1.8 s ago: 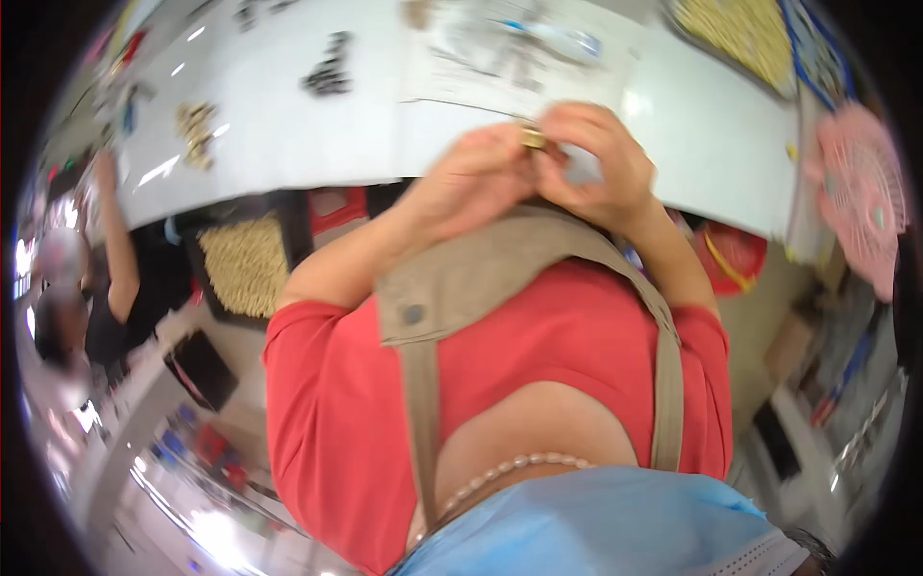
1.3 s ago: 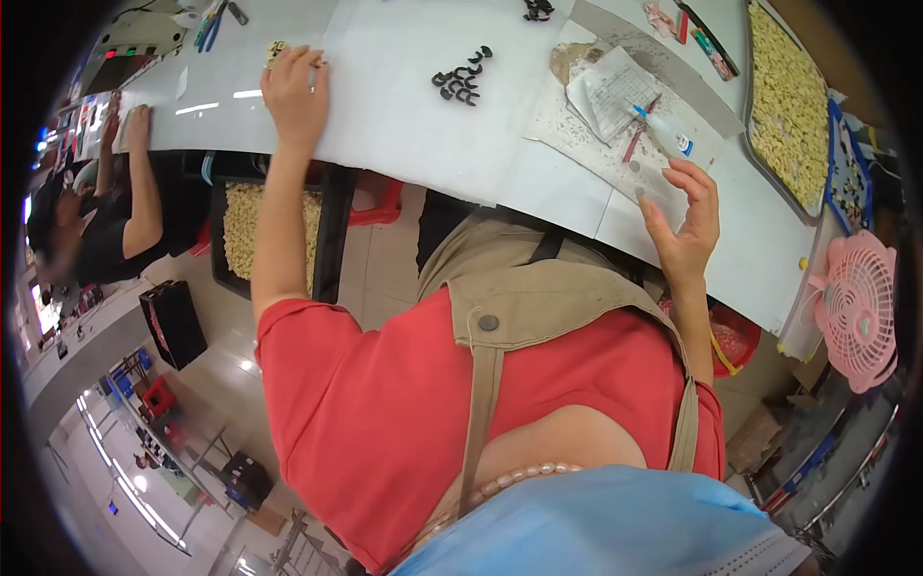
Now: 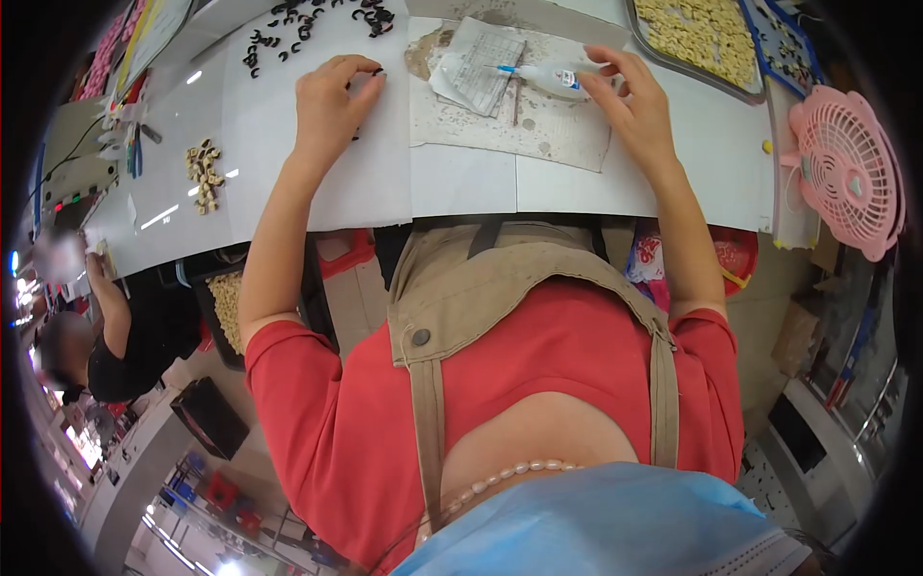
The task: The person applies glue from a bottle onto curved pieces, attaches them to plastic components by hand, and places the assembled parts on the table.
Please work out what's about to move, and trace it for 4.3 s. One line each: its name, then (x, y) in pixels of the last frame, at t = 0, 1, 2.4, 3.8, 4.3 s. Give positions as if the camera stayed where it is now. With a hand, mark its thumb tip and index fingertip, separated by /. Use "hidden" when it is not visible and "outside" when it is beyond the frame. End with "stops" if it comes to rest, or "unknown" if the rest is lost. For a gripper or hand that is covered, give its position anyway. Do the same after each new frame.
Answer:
white glue bottle with blue nozzle: (555, 79) (615, 182) (602, 216) (559, 77) (559, 77)
black curved piece: (378, 72) (512, 179) (510, 185) (498, 152) (524, 151)
left hand: (376, 74)/(372, 65) (517, 191)/(515, 166) (516, 198)/(515, 170) (506, 170)/(501, 138) (527, 162)/(531, 140)
right hand: (588, 83)/(593, 64) (606, 180)/(615, 174) (576, 212)/(598, 207) (698, 27)/(698, 13) (589, 142)/(581, 112)

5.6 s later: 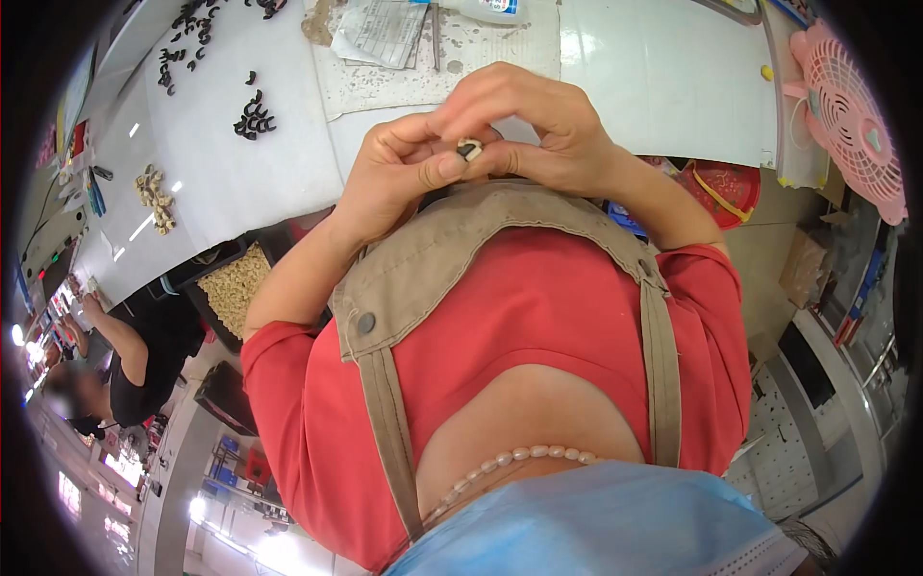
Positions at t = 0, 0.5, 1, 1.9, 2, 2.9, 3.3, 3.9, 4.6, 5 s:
white glue bottle with blue nozzle: (490, 7) (490, 7) (490, 7) (490, 7) (490, 7) (572, 88) (537, 131) (539, 131) (543, 139) (525, 13)
black curved piece: (464, 150) (455, 119) (376, 135) hidden hidden hidden hidden hidden hidden hidden
cream plastic component: (472, 148) (458, 127) (382, 139) hidden hidden hidden hidden hidden hidden hidden
black curved piece: (251, 78) (251, 78) (251, 78) (240, 76) (242, 71) (425, 117) (427, 122) (428, 123) (426, 125) (410, 114)
left hand: (461, 159)/(477, 133) (435, 121)/(479, 123) (349, 152)/(367, 131) (241, 80)/(235, 69) (236, 77)/(229, 65) (421, 132)/(418, 102) (424, 138)/(418, 106) (427, 140)/(422, 109) (427, 141)/(419, 110) (407, 131)/(402, 99)
right hand: (473, 165)/(461, 130) (487, 137)/(478, 88) (405, 155)/(390, 89) (527, 58)/(541, 11) (547, 33)/(550, 5) (546, 83)/(558, 72) (489, 133)/(515, 114) (488, 131)/(515, 116) (496, 138)/(523, 124) outside

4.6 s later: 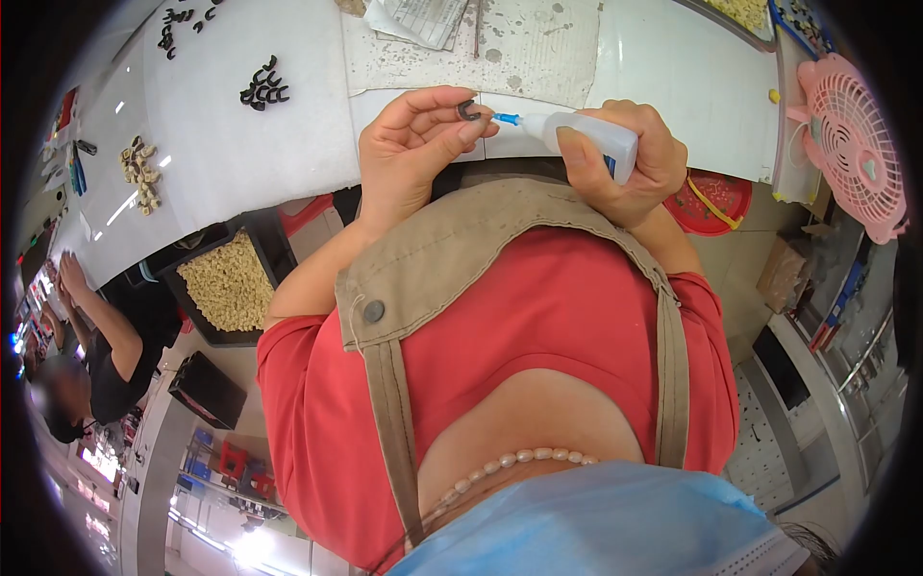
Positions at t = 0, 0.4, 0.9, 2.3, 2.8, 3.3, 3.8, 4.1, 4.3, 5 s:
white glue bottle with blue nozzle: (588, 140) (575, 14) outside stops
black curved piece: (466, 111) (450, 94) (435, 69) (478, 96) (485, 106) (520, 101) (472, 98) (293, 106) (152, 156) hidden
cream plastic component: hidden hidden hidden (490, 97) (493, 108) (517, 106) (474, 106) (313, 103) (155, 156) hidden
left hand: (474, 127)/(465, 94) (454, 113)/(449, 80) (437, 92)/(442, 60) (464, 98)/(488, 83) (484, 120)/(499, 98) (496, 105)/(526, 96) (450, 101)/(497, 108) (295, 125)/(288, 112) (162, 157)/(149, 152) (194, 33)/(191, 30)
right hand: (559, 134)/(589, 124) (593, 3)/outside outside (500, 106)/(479, 76) (498, 105)/(486, 70) (526, 111)/(519, 77) (507, 109)/(484, 58) (434, 119)/(421, 38) (484, 66)/outside (569, 18)/outside

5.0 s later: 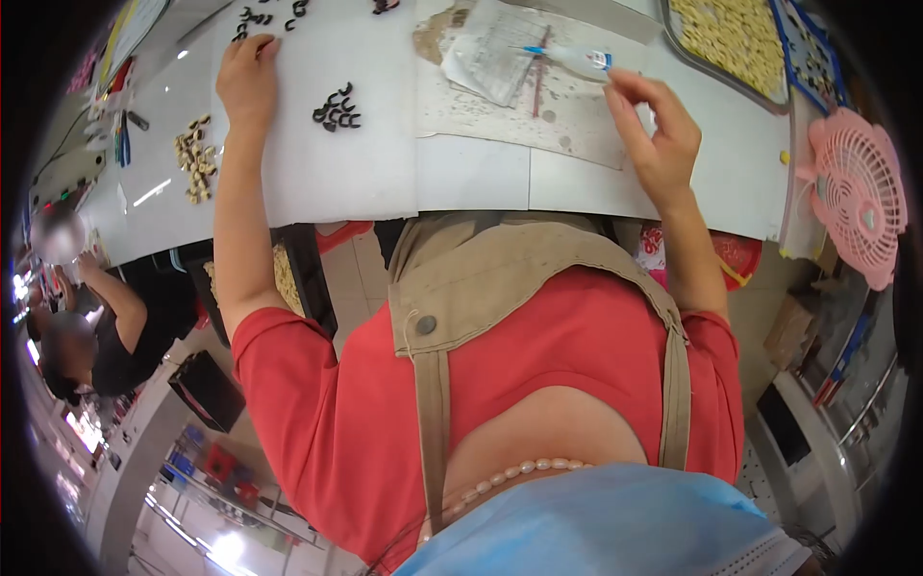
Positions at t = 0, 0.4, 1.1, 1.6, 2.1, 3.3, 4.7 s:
white glue bottle with blue nozzle: (581, 60) (587, 72) (640, 156) (629, 191) (618, 194) (618, 88) (584, 65)
black curved piece: (270, 40) (460, 117) (538, 154) (527, 158) (527, 162) (529, 149) (532, 154)
left hand: (276, 40)/(272, 36) (442, 122)/(452, 106) (535, 166)/(539, 142) (529, 172)/(527, 143) (529, 174)/(528, 146) (515, 168)/(522, 136) (527, 161)/(536, 138)
right hand: (616, 96)/(618, 76) (587, 76)/(594, 54) (653, 161)/(636, 153) (602, 183)/(624, 177) (587, 188)/(614, 181) (627, 90)/(632, 87) (578, 173)/(573, 145)

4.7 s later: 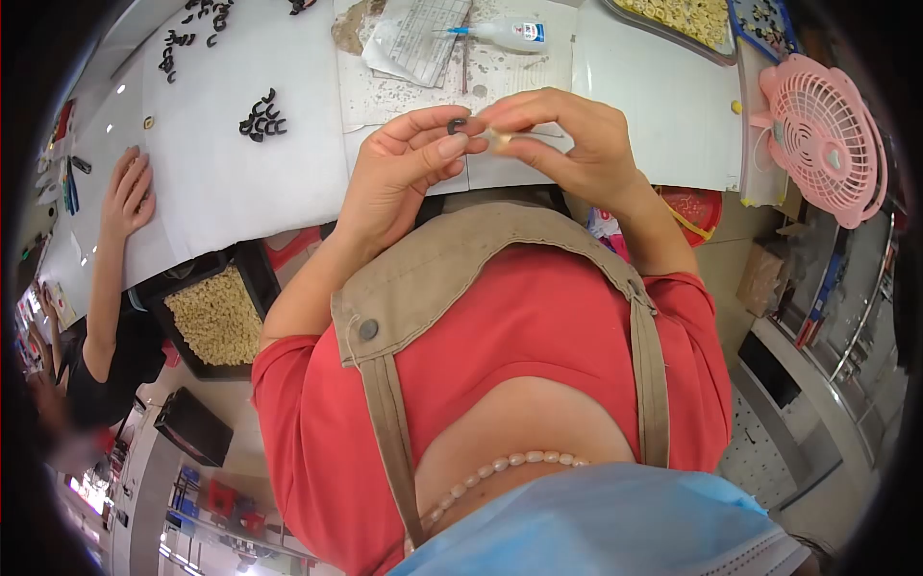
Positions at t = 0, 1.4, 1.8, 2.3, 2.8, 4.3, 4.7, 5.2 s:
white glue bottle with blue nozzle: (512, 33) (512, 33) (512, 33) (512, 33) (512, 33) (527, 53) (530, 50) (515, 41)
black curved piece: (456, 127) (493, 132) (488, 130) (345, 116) (141, 194) stops
cream plastic component: (498, 140) (495, 140) (488, 138) (350, 119) (141, 195) stops
black curved piece: hidden hidden hidden hidden hidden (474, 201) (535, 474) (525, 435)
left hand: (454, 136)/(462, 112) (477, 127)/(513, 133) (470, 128)/(504, 133) (321, 131)/(332, 118) (168, 94)/(157, 86) (470, 200)/(489, 169) (508, 495)/(510, 502) (520, 439)/(522, 434)
right hand: (511, 140)/(500, 110) (512, 154)/(535, 106) (518, 142)/(518, 108) (455, 155)/(461, 92) (517, 80)/(526, 51) (506, 60)/(515, 28) (502, 59)/(511, 27) (501, 59)/(509, 24)

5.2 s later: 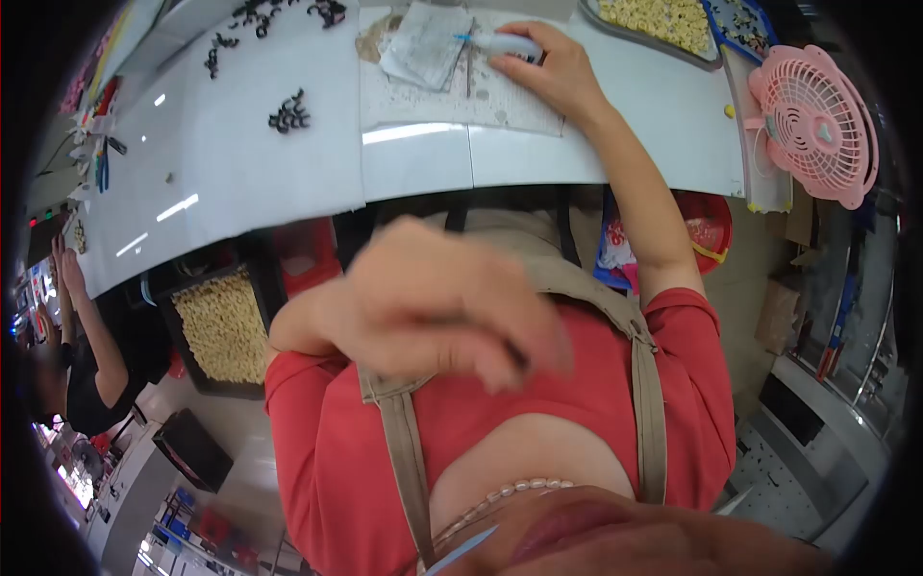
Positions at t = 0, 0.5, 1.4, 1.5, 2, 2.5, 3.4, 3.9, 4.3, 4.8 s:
white glue bottle with blue nozzle: (511, 48) (532, 76) (575, 149) (576, 157) (554, 174) (565, 174) (534, 61) (508, 47) stops
black curved piece: (516, 356) (442, 187) (469, 156) (469, 157) (462, 161) (467, 159) (447, 133) (439, 112) (453, 100) (455, 120)
left hand: (509, 356)/(513, 358) (423, 200)/(439, 173) (470, 167)/(468, 146) (472, 166)/(470, 146) (465, 172)/(461, 149) (471, 170)/(467, 147) (443, 147)/(452, 124) (433, 123)/(441, 107) (446, 108)/(456, 94) (443, 125)/(456, 113)
right hand: (498, 61)/(504, 32) (497, 70)/(505, 52) (562, 139)/(570, 135) (557, 147)/(573, 141) (521, 168)/(546, 154) (534, 169)/(555, 155) (528, 61)/(537, 60) outside (544, 61)/(538, 43) (468, 130)/(460, 102)

